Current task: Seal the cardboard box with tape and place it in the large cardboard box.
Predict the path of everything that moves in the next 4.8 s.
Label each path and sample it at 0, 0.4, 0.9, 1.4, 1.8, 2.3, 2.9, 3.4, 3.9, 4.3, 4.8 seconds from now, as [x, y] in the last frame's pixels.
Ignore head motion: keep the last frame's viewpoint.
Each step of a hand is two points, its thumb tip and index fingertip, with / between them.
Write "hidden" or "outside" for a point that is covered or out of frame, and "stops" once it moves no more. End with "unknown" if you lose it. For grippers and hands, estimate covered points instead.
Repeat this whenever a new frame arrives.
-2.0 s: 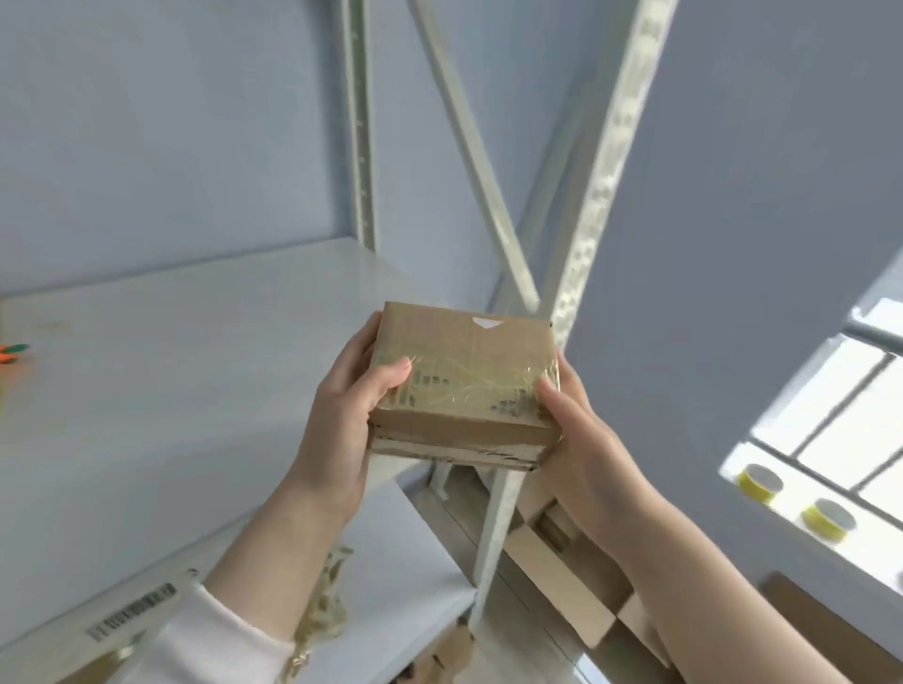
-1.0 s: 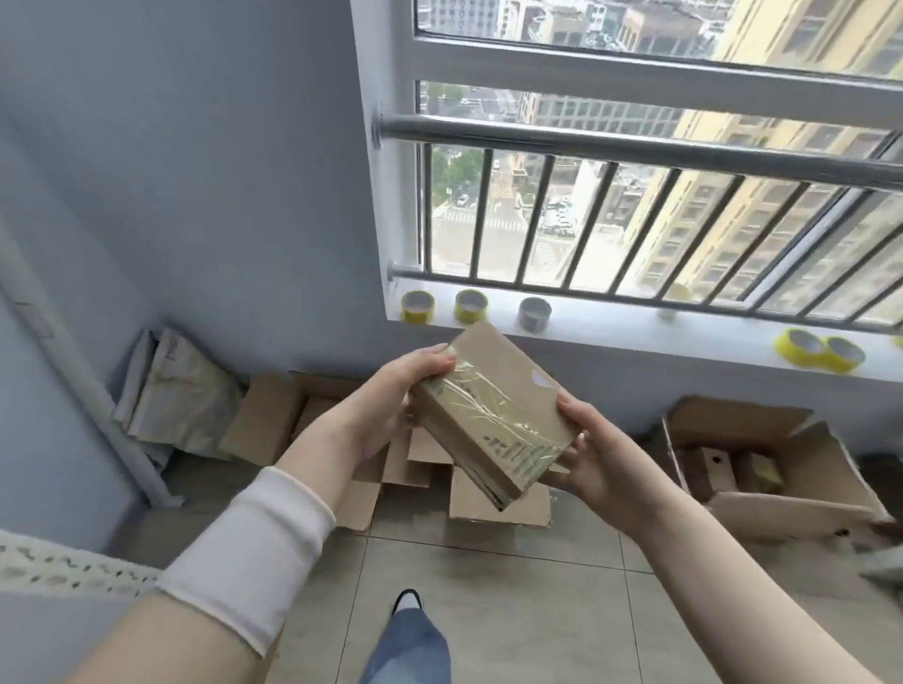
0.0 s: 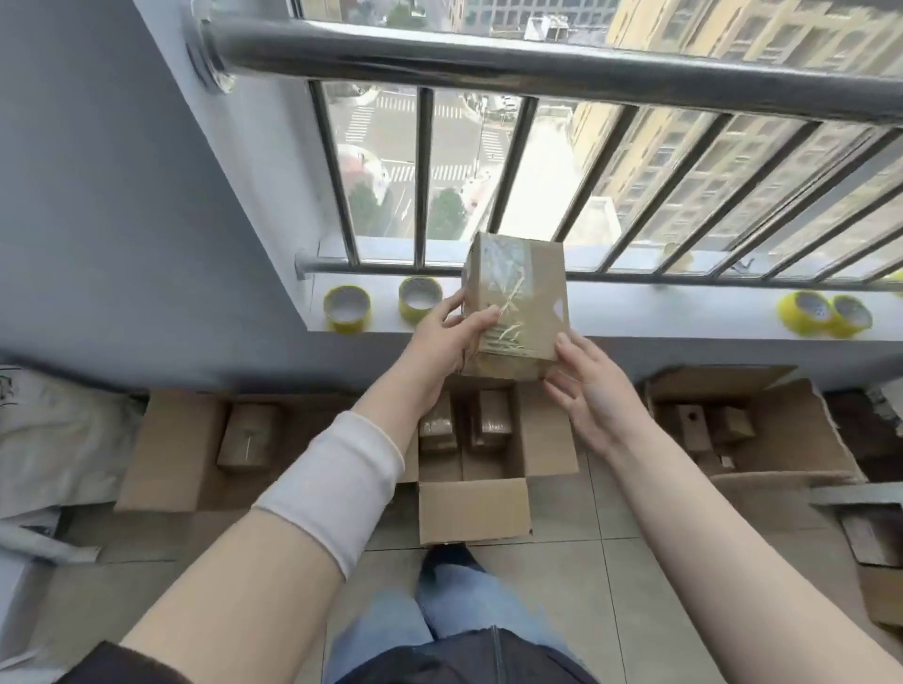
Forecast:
small taped cardboard box: [514, 306] [461, 389] [440, 406] [436, 402] [439, 410] [439, 410] [439, 410] hidden hidden hidden hidden
left hand: [498, 309]/[478, 288] [448, 389]/[437, 391] [433, 421]/[421, 414] [425, 417]/[412, 415] [400, 404]/[394, 403] [326, 624]/[325, 609] outside unknown
right hand: [553, 337]/[544, 321] [478, 406]/[481, 401] [450, 418]/[456, 414] [443, 411]/[461, 411] [427, 394]/[430, 396] [376, 548]/[378, 546] outside unknown

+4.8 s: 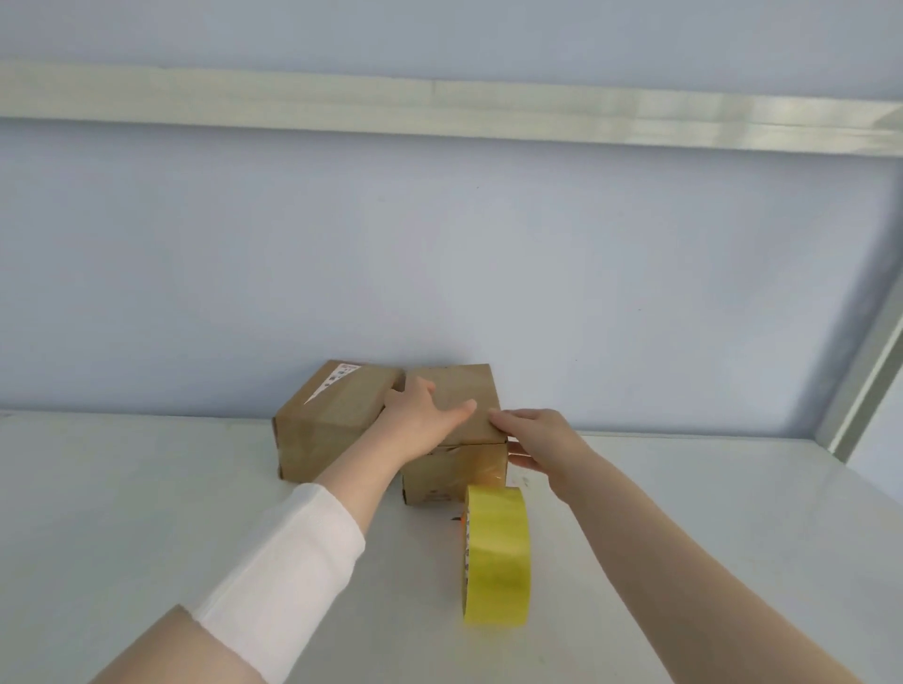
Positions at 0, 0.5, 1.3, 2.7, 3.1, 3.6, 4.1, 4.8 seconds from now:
small cardboard box with a hole: [454, 432] [552, 341] [733, 473] [715, 619] [660, 596] [656, 609] stops
yellow roll of packing tape: [495, 554] [495, 554] [495, 554] [495, 554] [495, 554] [495, 554] [517, 679] outside
orange carrot-shaped cutter: [460, 519] [460, 519] [460, 519] [460, 519] [460, 519] [460, 519] [492, 534] [560, 551]
left hand: [475, 395]/[431, 377] [599, 367]/[506, 285] [695, 387]/[672, 342] [744, 575]/[697, 490] [600, 515]/[601, 518] [512, 433]/[530, 413] [490, 575]/[445, 593] [537, 581]/[516, 583]
right hand: [485, 412]/[482, 424] [612, 321]/[576, 378] [782, 485]/[729, 389] [768, 519]/[692, 507] [706, 527]/[650, 517] [709, 479]/[697, 437] [518, 494]/[509, 443] [515, 558]/[515, 546]

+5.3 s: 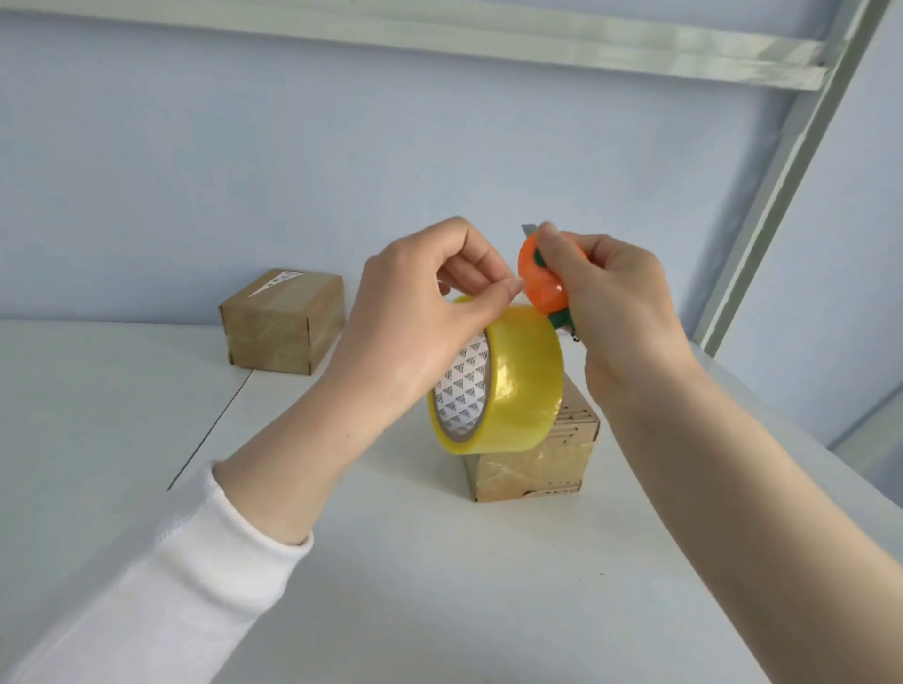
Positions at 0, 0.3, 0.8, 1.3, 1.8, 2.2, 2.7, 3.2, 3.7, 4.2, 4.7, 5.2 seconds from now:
small cardboard box with a hole: [533, 440] [533, 440] [533, 440] [533, 440] [533, 440] [533, 440] [533, 440] [533, 440] [524, 422] stops
yellow roll of packing tape: [497, 375] [558, 334] [565, 363] [570, 349] [576, 341] [561, 332] [562, 341] [561, 345] [553, 327] [595, 380] [605, 494] [601, 483]
orange carrot-shaped cutter: [545, 276] [654, 276] [604, 451] [620, 444] stops
left hand: [527, 283]/[516, 285] [558, 223]/[544, 224] [561, 272]/[554, 275] [558, 261]/[545, 272] [551, 259]/[535, 270] [543, 280]/[527, 285] [518, 325]/[509, 322] [524, 338]/[502, 346] [514, 344]/[495, 352] [523, 337]/[505, 354] [534, 324]/[515, 351] [572, 358]/[562, 333]
right hand: [538, 226]/[524, 255] [657, 227]/[645, 252] [602, 419]/[608, 424] [579, 342]/[540, 369] [600, 330]/[557, 346] [581, 325]/[548, 337] [562, 284]/[541, 324] [563, 284]/[544, 317] [553, 305]/[533, 330] [615, 326]/[575, 374] [599, 438]/[580, 480] [588, 426]/[565, 454]

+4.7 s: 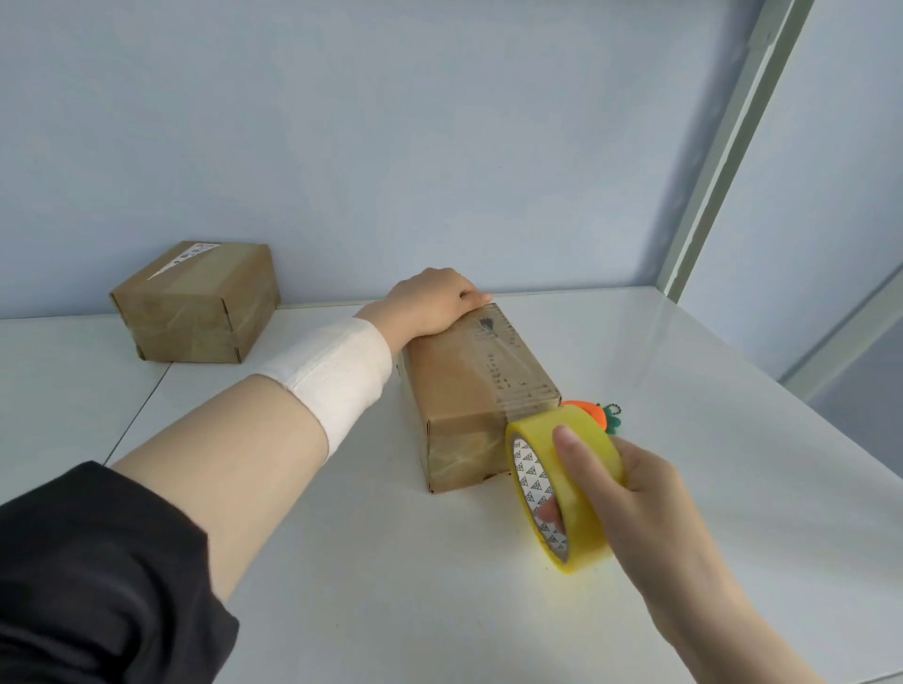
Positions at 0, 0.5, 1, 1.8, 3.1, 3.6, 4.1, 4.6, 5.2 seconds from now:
small cardboard box with a hole: [477, 395] [478, 395] [473, 394] [480, 389] [478, 355] [464, 354] [456, 356] [462, 355] [458, 330]
yellow roll of packing tape: [567, 487] [561, 474] [560, 475] [559, 477] [541, 228] [521, 231] [555, 341] [560, 361] [494, 221]
left hand: [488, 286]/[468, 317] [530, 322]/[519, 292] [562, 349]/[557, 319] [560, 349]/[557, 331] [448, 251]/[467, 270] [447, 252]/[449, 279] [439, 253]/[428, 283] [485, 316]/[495, 294] [441, 235]/[446, 248]
right hand: [558, 422]/[541, 467] [547, 407]/[523, 440] [550, 408]/[528, 442] [549, 413]/[525, 446] [535, 141]/[504, 188] [528, 194]/[503, 232] [571, 284]/[528, 335] [574, 325]/[543, 353] [494, 187]/[473, 215]

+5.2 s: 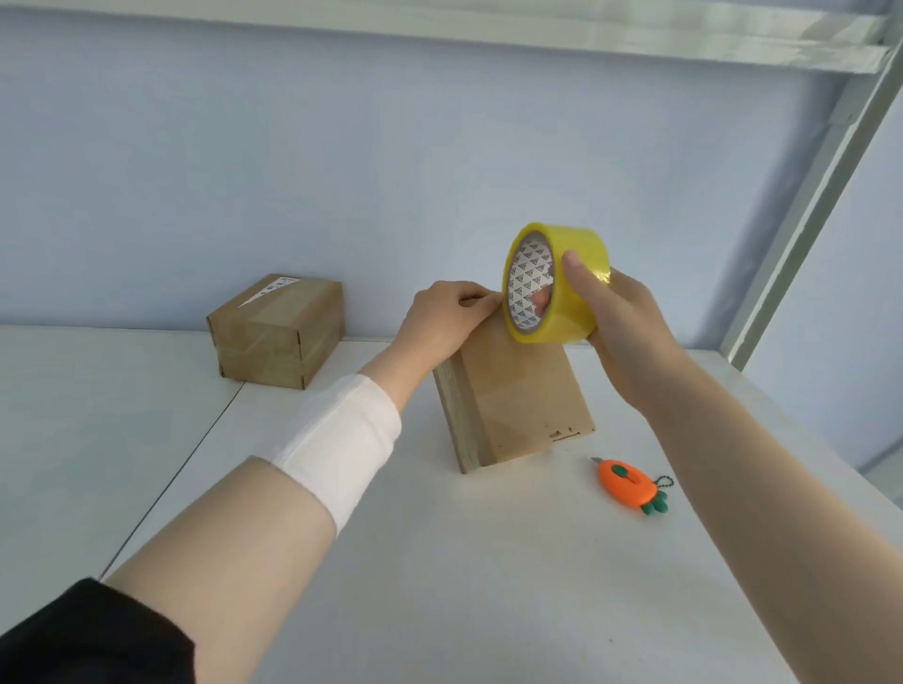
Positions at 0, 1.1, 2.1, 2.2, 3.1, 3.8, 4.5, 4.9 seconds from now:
small cardboard box with a hole: [511, 384] [510, 412] [524, 411] [537, 409] [532, 422] [526, 420] [501, 442] [501, 442]
yellow roll of packing tape: [556, 283] [548, 341] [610, 383] [614, 307] [607, 305] [660, 400] [516, 316] [539, 340]
left hand: [502, 290]/[504, 301] [482, 322]/[477, 332] [527, 355]/[538, 347] [524, 330]/[534, 331] [503, 313]/[527, 328] [547, 369]/[554, 318] [476, 346]/[471, 360] [473, 345]/[466, 361]
right hand: [559, 253]/[536, 276] [544, 301]/[523, 331] [631, 298]/[586, 343] [648, 217]/[587, 278] [630, 290]/[580, 334] [713, 361]/[656, 408] [517, 306]/[498, 338] [550, 329]/[520, 372]

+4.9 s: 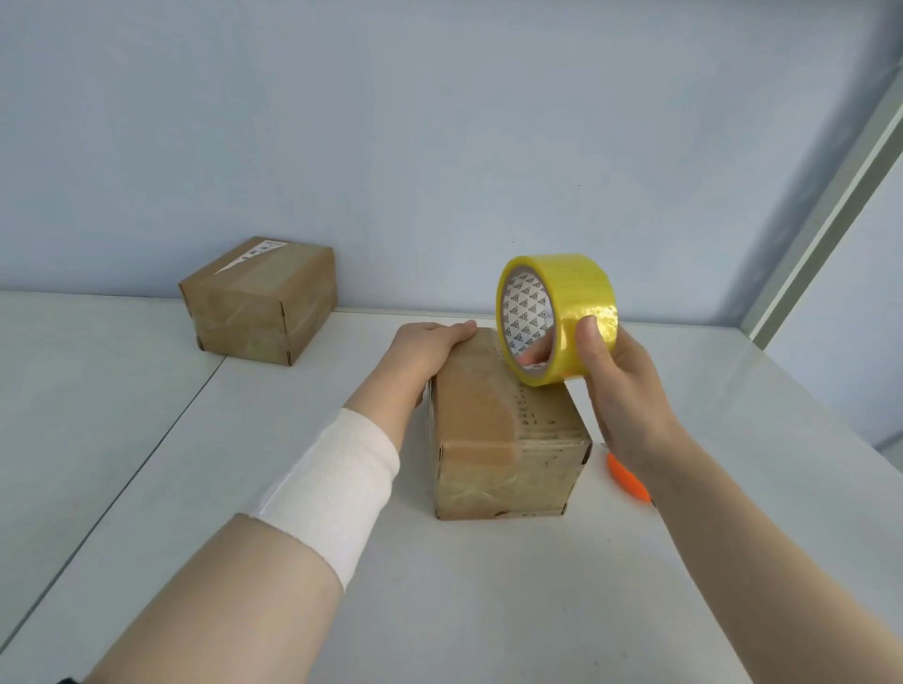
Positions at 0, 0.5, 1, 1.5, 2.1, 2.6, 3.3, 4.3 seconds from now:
small cardboard box with a hole: [505, 427] [501, 422] [497, 413] [491, 404] [513, 395] stops
yellow roll of packing tape: [556, 319] [633, 523] [599, 529] [602, 548] [604, 574] [553, 548] [566, 546] [573, 542]
orange carrot-shaped cutter: [628, 477] [628, 477] [628, 477] [628, 477] [628, 477] [618, 463] [644, 425] [633, 438]
left hand: [477, 321]/[469, 338] [474, 322]/[462, 341] [565, 367]/[555, 327] [585, 399]/[563, 336] [541, 420]/[512, 445] [547, 441]/[552, 456] stops
right hand: [571, 306]/[532, 355] [671, 465]/[597, 486] [606, 467]/[581, 514] [601, 455]/[567, 509] [601, 506]/[566, 547] [618, 449]/[619, 439] [613, 429]/[620, 414] [612, 456]/[598, 439]

